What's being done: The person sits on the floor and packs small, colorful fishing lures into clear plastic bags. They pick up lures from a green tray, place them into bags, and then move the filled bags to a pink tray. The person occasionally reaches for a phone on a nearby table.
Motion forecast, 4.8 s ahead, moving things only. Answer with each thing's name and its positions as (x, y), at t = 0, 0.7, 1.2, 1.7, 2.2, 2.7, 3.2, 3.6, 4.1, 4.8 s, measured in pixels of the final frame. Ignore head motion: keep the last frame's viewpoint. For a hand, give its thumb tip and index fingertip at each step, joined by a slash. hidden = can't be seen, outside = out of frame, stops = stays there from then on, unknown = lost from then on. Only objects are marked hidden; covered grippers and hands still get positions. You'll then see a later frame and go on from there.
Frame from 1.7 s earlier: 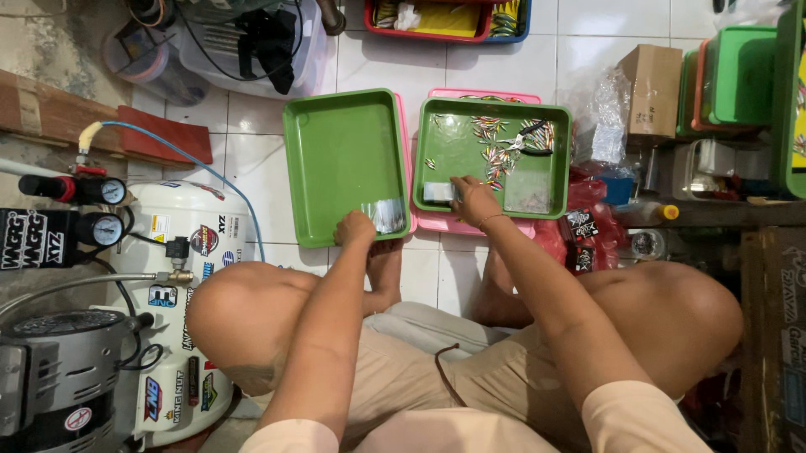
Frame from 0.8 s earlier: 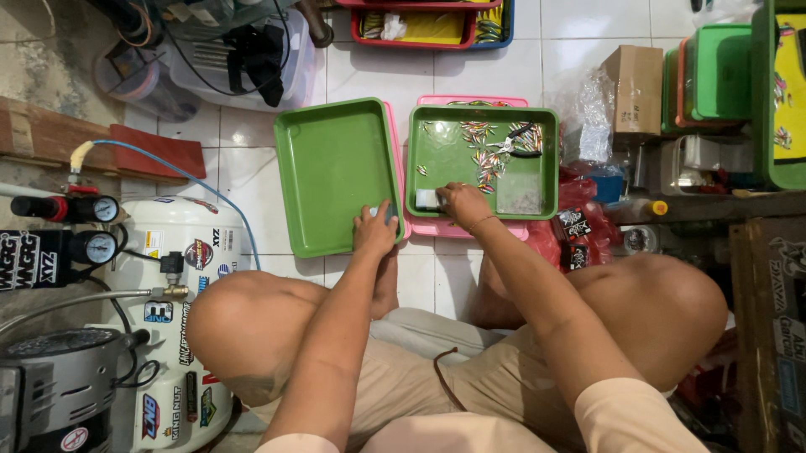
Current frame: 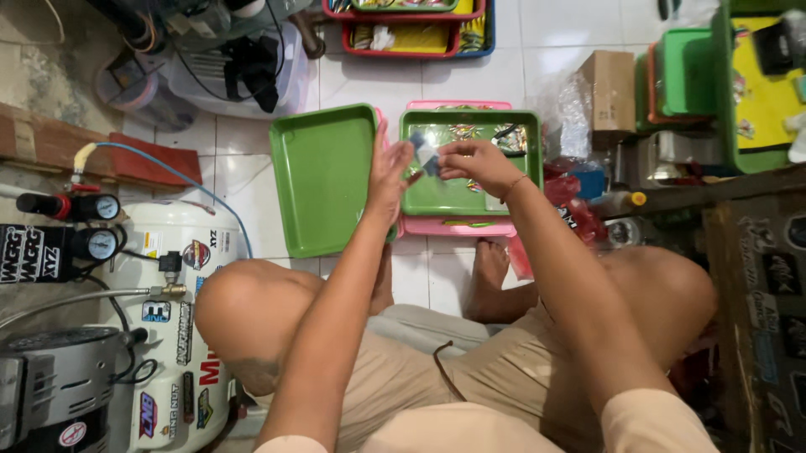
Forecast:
stack of small bluish plastic bags: (426, 154) (416, 190) (422, 186) (428, 180) (425, 178) (424, 183) (426, 174) (409, 169) (407, 187) (426, 190)
single clear plastic bag: hidden hidden hidden hidden hidden (461, 195) (471, 191) (470, 186) (510, 156) (484, 165)
left hand: (414, 141)/(384, 122) (413, 170)/(399, 162) (421, 164)/(407, 153) (420, 158)/(412, 150) (418, 160)/(406, 144) (428, 168)/(402, 140) (421, 157)/(409, 135) (409, 157)/(393, 136) (407, 169)/(394, 161) (431, 194)/(420, 175)
right hand: (439, 160)/(437, 154) (454, 208)/(452, 198) (460, 207)/(452, 208) (461, 192)/(454, 190) (466, 188)/(459, 185) (463, 196)/(466, 196) (468, 195)/(483, 197) (483, 190)/(485, 202) (549, 157)/(530, 129) (488, 163)/(493, 151)

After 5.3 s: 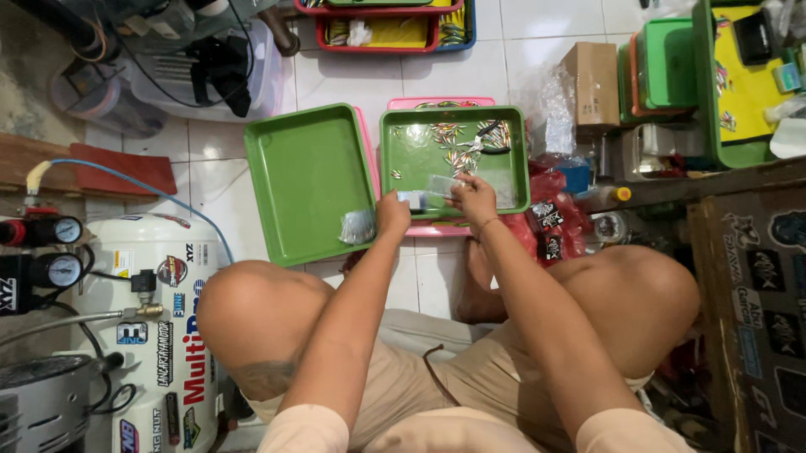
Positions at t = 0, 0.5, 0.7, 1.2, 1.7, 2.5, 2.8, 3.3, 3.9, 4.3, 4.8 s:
single clear plastic bag: (445, 186) (424, 196) (425, 200) (424, 167) (460, 209) (469, 214) (466, 216) (464, 215) (468, 220) (471, 230) (478, 232)
left hand: (404, 201)/(396, 191) (409, 192)/(400, 185) (406, 159)/(396, 146) (417, 185)/(400, 151) (457, 190)/(477, 167) (458, 196)/(477, 174) (445, 189)/(481, 194) (459, 197)/(479, 195) (461, 201)/(484, 199) (471, 212)/(490, 234) (479, 225)/(493, 239)
right hand: (452, 189)/(457, 179) (430, 194)/(432, 186) (426, 199)/(423, 191) (421, 170)/(420, 165) (472, 187)/(470, 163) (476, 190)/(471, 185) (482, 194)/(480, 194) (468, 198)/(463, 193) (469, 198)/(468, 200) (480, 228)/(482, 231) (480, 243)/(485, 243)

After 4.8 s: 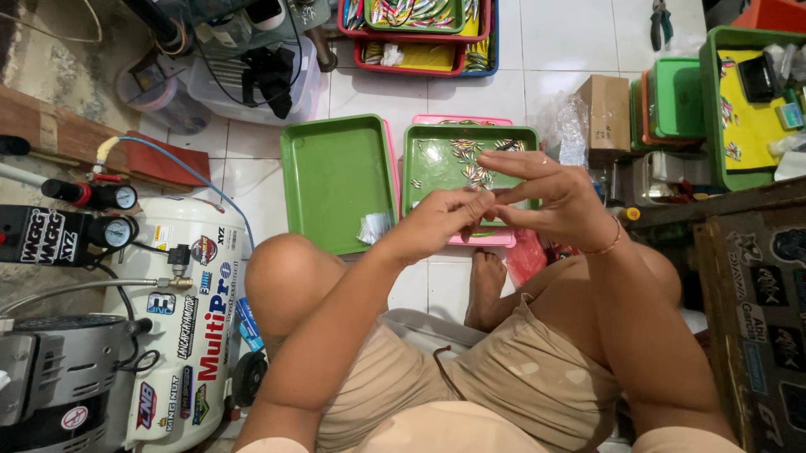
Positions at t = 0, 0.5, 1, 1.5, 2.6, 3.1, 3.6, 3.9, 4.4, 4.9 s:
single clear plastic bag: (489, 201) (474, 195) (473, 204) hidden (436, 194) (437, 197) (441, 195) stops
left hand: (490, 195)/(501, 212) (473, 181)/(482, 208) (486, 188)/(480, 219) (389, 106)/(398, 88) outside outside outside outside outside outside
right hand: (490, 208)/(495, 207) (467, 203)/(475, 199) (469, 213)/(471, 218) (476, 203)/(471, 203) (447, 207)/(426, 189) (451, 211)/(426, 189) (453, 209)/(428, 188) (455, 214)/(428, 190) stops

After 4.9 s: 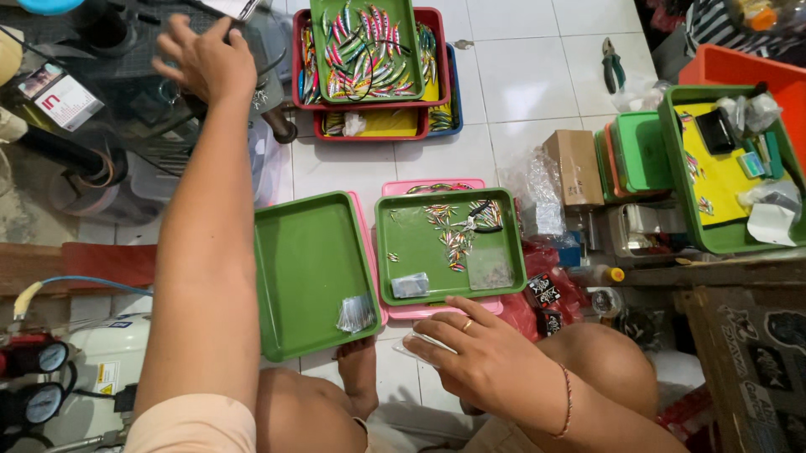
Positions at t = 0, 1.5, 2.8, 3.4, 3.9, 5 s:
single clear plastic bag: (424, 347) (433, 349) hidden (485, 367) (465, 335) (348, 284)
left hand: (232, 30)/(233, 25) (257, 24)/outside (362, 121)/(343, 108) (489, 348)/(471, 386) (466, 324)/(471, 316) (323, 281)/(348, 265)
right hand: (439, 361)/(408, 344) (449, 371)/(417, 343) (453, 375)/(425, 354) (477, 390)/(465, 393) (477, 344)/(471, 343) (393, 223)/(395, 220)

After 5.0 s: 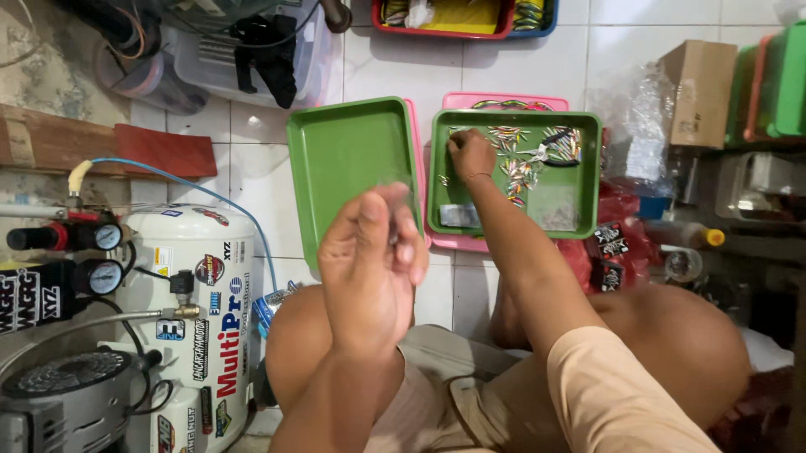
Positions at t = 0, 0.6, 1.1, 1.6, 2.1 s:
single clear plastic bag: (398, 211) (403, 205) (443, 219) (476, 254) (471, 251)
small colorful fishing lure: hidden hidden (544, 152) (557, 274) (552, 280)
left hand: (369, 204)/(400, 188) (385, 197)/(409, 180) (430, 215)/(448, 208) (480, 251)/(493, 247) (478, 247)/(494, 266)
right hand: (448, 142)/(451, 138) (473, 161)/(477, 161) (541, 163)/(553, 154) (583, 283)/(581, 271) (573, 279)/(569, 283)

